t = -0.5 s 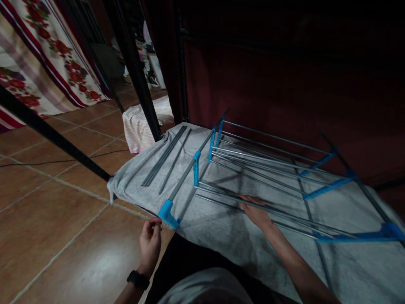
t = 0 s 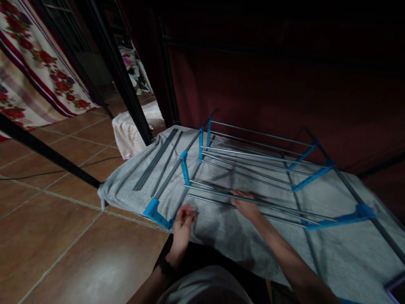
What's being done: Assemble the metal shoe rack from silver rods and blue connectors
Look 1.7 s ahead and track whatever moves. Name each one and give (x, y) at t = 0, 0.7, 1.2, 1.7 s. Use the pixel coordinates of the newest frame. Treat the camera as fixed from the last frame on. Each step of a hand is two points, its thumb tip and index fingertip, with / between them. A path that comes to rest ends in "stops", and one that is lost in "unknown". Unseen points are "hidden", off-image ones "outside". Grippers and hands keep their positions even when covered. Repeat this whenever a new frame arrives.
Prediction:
left hand: (190, 213)/(189, 207) (189, 183)/(190, 180) (189, 183)/(188, 180) unknown

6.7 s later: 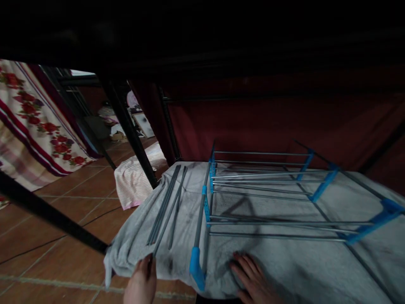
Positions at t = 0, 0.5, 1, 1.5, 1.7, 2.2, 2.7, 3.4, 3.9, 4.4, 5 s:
shoe rack frame with blue connectors: (269, 198) (269, 198) (269, 198) (268, 196) (267, 195) (270, 194) (264, 195) (256, 195) (260, 196) (264, 197) (268, 194)
bunch of silver rods: (278, 222) (278, 222) (278, 222) (281, 218) (281, 218) (280, 214) (271, 214) (269, 214) hidden hidden (274, 219)
right hand: (242, 289)/(230, 266) (273, 287)/(260, 270) (298, 246)/(286, 229) (283, 223)/(274, 215) (283, 220)/(275, 213) (284, 218)/(275, 211) (279, 216)/(272, 209) (337, 235)/(333, 225) unknown

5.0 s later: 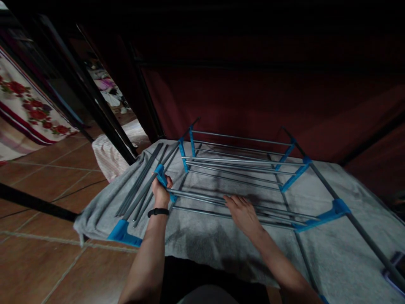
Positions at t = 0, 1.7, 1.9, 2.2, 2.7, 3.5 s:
left hand: (154, 171)/(166, 184) (153, 174)/(164, 180) (153, 174)/(165, 180) (154, 173)/(166, 180) (160, 184)/(168, 185) (176, 194)/(172, 200)
right hand: (229, 205)/(223, 198) (235, 203)/(226, 196) (234, 203)/(226, 196) (232, 203)/(225, 196) (254, 219)/(247, 207) (299, 230)/(299, 229)

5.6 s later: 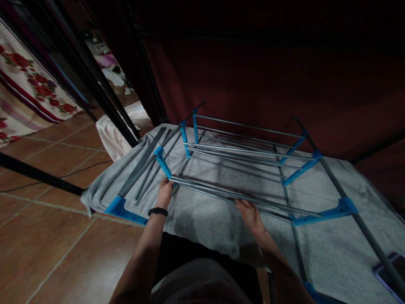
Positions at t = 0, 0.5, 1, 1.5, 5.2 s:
bunch of silver rods: (233, 195) (232, 195) (232, 195) (230, 194) (226, 190)
left hand: (177, 178)/(176, 177) (176, 179)/(176, 177) (177, 178)/(175, 177) (178, 177)/(176, 179) (190, 120)/(189, 130)

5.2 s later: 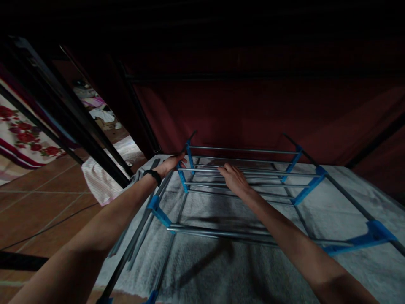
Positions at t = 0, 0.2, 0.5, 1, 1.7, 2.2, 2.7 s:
left hand: (187, 153)/(186, 162) (187, 153)/(185, 162) (186, 153)/(187, 161) (186, 153)/(185, 162) (186, 153)/(184, 161) (186, 153)/(186, 161) (204, 149)/(203, 146)
right hand: (225, 175)/(218, 172) (224, 174)/(217, 171) (226, 174)/(217, 170) (228, 172)/(219, 166) (223, 170)/(217, 168) (223, 169)/(216, 167) (242, 190)/(234, 191)

